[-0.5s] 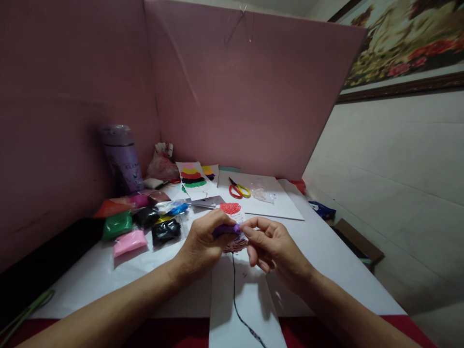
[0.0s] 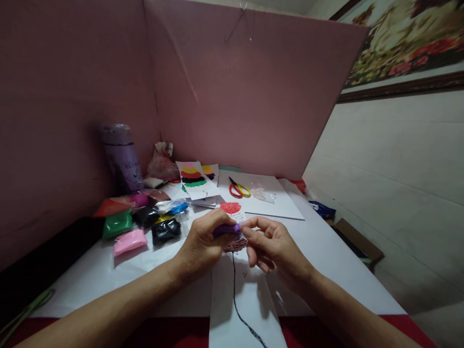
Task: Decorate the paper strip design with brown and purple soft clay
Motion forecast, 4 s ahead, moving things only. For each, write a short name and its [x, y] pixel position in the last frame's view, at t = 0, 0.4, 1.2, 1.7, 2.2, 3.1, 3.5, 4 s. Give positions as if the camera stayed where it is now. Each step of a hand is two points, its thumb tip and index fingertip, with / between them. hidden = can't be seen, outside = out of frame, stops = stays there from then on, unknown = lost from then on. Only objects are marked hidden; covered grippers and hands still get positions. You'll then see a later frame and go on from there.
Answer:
right hand: [240, 225]/[241, 232] [239, 229]/[241, 233] [235, 233]/[240, 234] [235, 237]/[239, 235] [234, 238]/[239, 236] [234, 242]/[239, 238] stops

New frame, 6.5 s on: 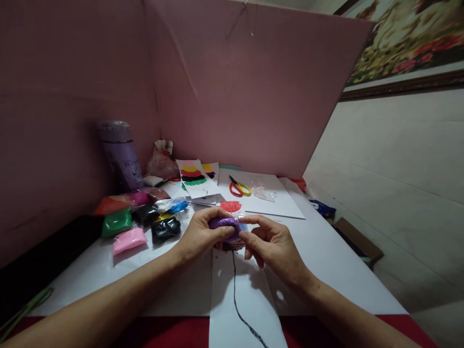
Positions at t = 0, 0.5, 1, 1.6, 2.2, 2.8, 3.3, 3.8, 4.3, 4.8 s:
left hand: [239, 229]/[233, 224] [238, 225]/[231, 225] [235, 218]/[229, 228] [235, 214]/[229, 224] [236, 217]/[230, 225] [235, 219]/[230, 222] [234, 220]/[232, 221] [234, 228]/[232, 219] stops
right hand: [238, 232]/[235, 222] [236, 232]/[234, 221] [234, 239]/[232, 226] [235, 235]/[234, 226] [233, 239]/[234, 230] [232, 239]/[234, 227] [234, 238]/[238, 233] [245, 220]/[246, 224] [244, 219]/[247, 227] [241, 233]/[237, 223]

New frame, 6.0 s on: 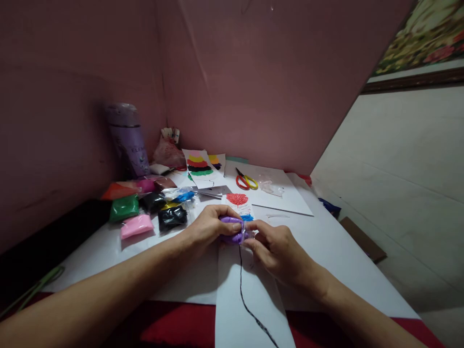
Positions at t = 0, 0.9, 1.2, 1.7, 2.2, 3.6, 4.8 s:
small piece of purple clay: hidden [252, 226] [252, 228] [253, 231] [256, 219] [256, 235] [254, 233]
left hand: [247, 227]/[240, 222] [250, 222]/[239, 223] [253, 223]/[240, 223] [257, 222]/[243, 229] [249, 211]/[237, 217] [254, 222]/[243, 224] [250, 217]/[240, 219]
right hand: [246, 239]/[239, 234] [250, 233]/[245, 229] [250, 234]/[242, 228] [254, 234]/[246, 233] [253, 227]/[247, 216] [257, 238]/[252, 240] [250, 234]/[249, 238]

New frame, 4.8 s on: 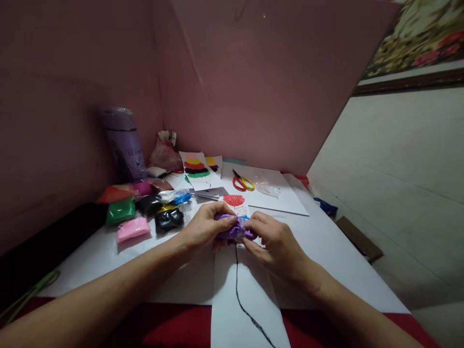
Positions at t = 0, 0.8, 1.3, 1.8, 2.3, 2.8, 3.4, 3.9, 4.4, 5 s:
small piece of purple clay: [249, 234] [249, 230] [249, 233] [258, 231] [252, 230] [255, 226] [252, 229] [263, 219] [257, 231] [257, 225]
left hand: [245, 218]/[235, 220] [244, 216]/[233, 219] [246, 223]/[235, 225] [247, 221]/[238, 224] [248, 222]/[235, 224] [248, 218]/[235, 222] [246, 219]/[234, 222] [237, 211]/[228, 215] [243, 216]/[233, 219] [236, 209]/[228, 213]
right hand: [246, 235]/[244, 239] [248, 233]/[239, 231] [243, 235]/[237, 232] [247, 230]/[247, 233] [242, 233]/[237, 231] [243, 227]/[243, 230] [242, 230]/[240, 231] [250, 218]/[246, 214] [243, 230]/[241, 232] [258, 221]/[257, 222]

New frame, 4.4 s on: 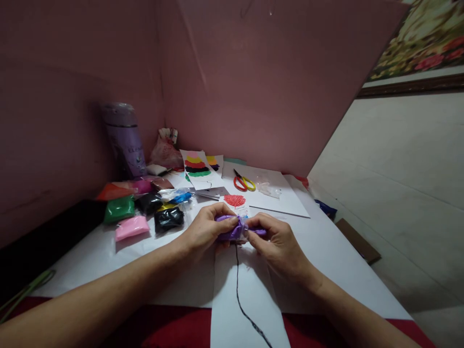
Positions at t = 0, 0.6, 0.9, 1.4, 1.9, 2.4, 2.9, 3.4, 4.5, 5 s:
plastic packet of purple clay: [231, 229] [226, 222] [226, 221] [226, 221] [225, 219] [225, 219] [229, 220] [232, 220] [232, 227] [232, 227]
small piece of purple clay: [259, 232] [260, 226] [260, 223] [261, 217] [256, 216] [256, 215] hidden hidden hidden hidden
left hand: [245, 217]/[235, 220] [238, 210]/[229, 213] [237, 208]/[229, 213] [237, 206]/[228, 211] [240, 206]/[228, 211] [240, 206]/[228, 210] [243, 212]/[238, 212] [243, 213]/[238, 210] [243, 223]/[242, 222] [243, 223]/[242, 223]
right hand: [245, 231]/[243, 233] [261, 222]/[260, 223] [259, 208]/[261, 225] [264, 206]/[261, 215] [254, 220]/[250, 209] [261, 217]/[248, 208] [254, 215]/[254, 218] [253, 218]/[259, 228] [245, 227]/[242, 226] [245, 227]/[242, 227]

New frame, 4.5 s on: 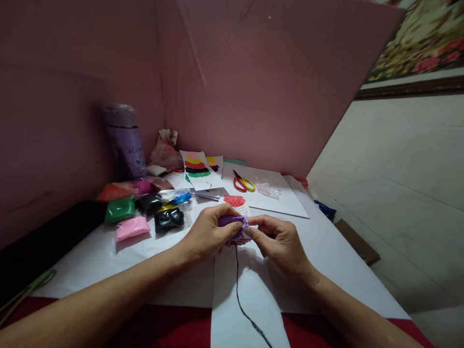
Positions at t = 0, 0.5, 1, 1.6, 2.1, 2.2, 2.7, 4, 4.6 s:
small piece of purple clay: hidden hidden hidden [269, 237] [271, 234] [272, 233] [267, 237] [258, 216] [269, 234]
right hand: [245, 228]/[242, 227] [246, 227]/[243, 227] [249, 223]/[249, 229] [247, 229]/[244, 227] [252, 221]/[253, 226] [251, 223]/[249, 223] [247, 230]/[248, 234] [255, 216]/[257, 221] [248, 225]/[249, 228]

